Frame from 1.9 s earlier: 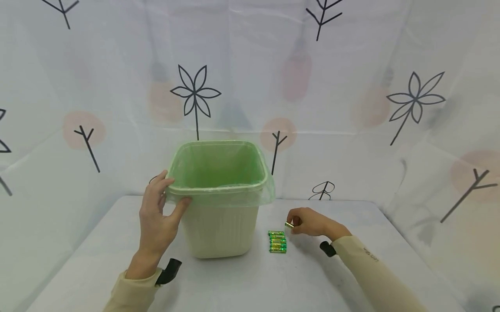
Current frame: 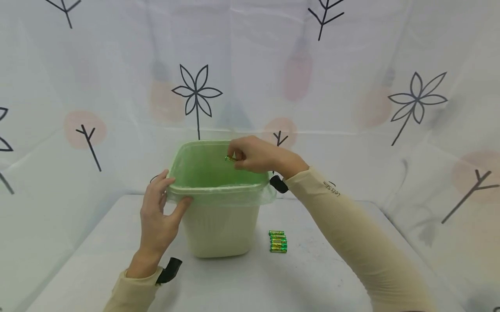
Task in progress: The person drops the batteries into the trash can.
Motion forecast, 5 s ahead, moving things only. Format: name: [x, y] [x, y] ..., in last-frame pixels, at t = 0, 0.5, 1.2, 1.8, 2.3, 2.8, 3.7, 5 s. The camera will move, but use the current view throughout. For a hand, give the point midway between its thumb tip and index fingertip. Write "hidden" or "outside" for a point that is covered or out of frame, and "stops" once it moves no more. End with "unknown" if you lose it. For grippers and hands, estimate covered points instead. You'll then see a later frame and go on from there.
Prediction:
green AA battery: [230, 159] [227, 171] hidden hidden hidden hidden hidden hidden
right hand: [240, 163] [235, 174] [233, 174] [248, 161] [282, 169] [290, 199] [281, 251] [281, 263]

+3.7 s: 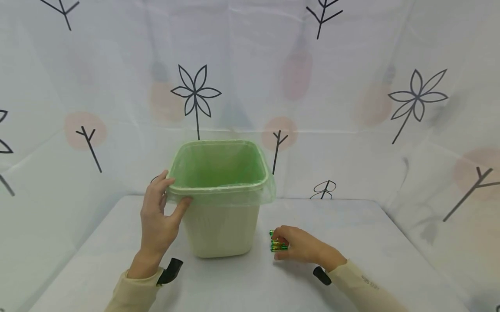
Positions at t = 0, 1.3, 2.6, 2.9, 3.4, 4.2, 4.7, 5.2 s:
green AA battery: [279, 250] [276, 257] [284, 182] [275, 155] [242, 159] [229, 168] hidden hidden
right hand: [281, 251] [281, 263] [290, 187] [282, 160] [248, 163] [234, 171] [234, 170] [251, 156]

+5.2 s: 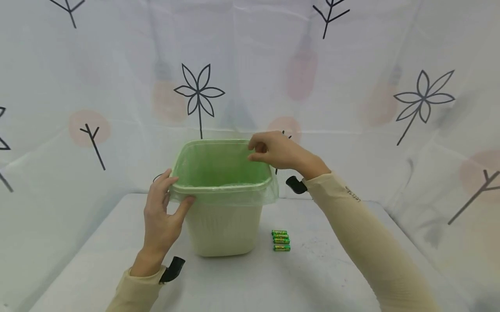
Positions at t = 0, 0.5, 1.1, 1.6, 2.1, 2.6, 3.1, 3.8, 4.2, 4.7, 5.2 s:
green AA battery: [281, 248] [281, 248] [281, 248] [281, 248] [282, 249] [277, 251] [276, 253] [283, 220] [289, 186] [274, 157] [244, 156]
right hand: [256, 157] [291, 175] [291, 221] [287, 245] [286, 255] [283, 256] [282, 258] [290, 224] [296, 191] [281, 162] [251, 159]

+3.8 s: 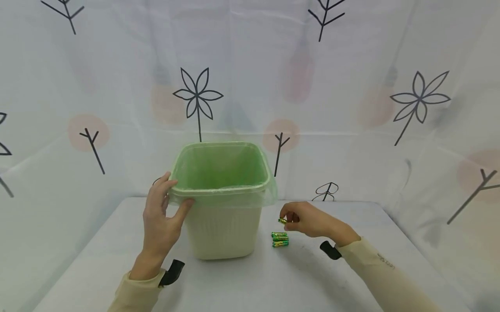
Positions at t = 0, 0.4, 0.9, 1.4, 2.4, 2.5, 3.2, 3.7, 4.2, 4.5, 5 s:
green AA battery: [283, 221] [288, 186] [273, 158] [243, 157] [230, 166] [230, 166] hidden hidden hidden hidden hidden
right hand: [290, 226] [295, 192] [280, 163] [250, 161] [237, 169] [237, 169] [243, 164] [273, 157] [290, 183] [291, 203] [287, 230]

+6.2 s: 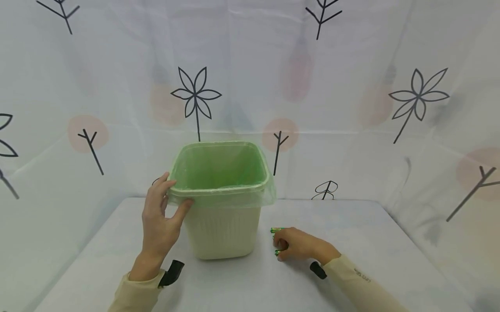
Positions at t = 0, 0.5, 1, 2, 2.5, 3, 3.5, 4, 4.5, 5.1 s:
green AA battery: [278, 252] [279, 252] [278, 243] [276, 164] [248, 154] [234, 161] [229, 167] [229, 168] hidden hidden
right hand: [284, 254] [285, 257] [287, 248] [284, 170] [254, 160] [238, 168] [234, 172] [234, 173] [236, 167] [280, 162]

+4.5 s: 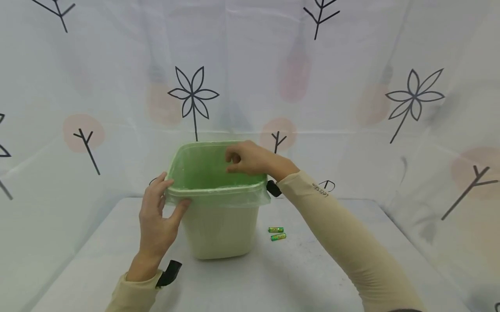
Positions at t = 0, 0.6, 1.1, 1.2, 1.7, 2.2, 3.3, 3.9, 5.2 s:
green AA battery: [278, 237] [278, 237] [278, 237] [278, 237] [278, 237] [277, 237] [274, 243] [277, 227] [261, 158]
right hand: [234, 168] [278, 163] [285, 198] [285, 205] [283, 231] [282, 241] [281, 248] [284, 234] [269, 161]

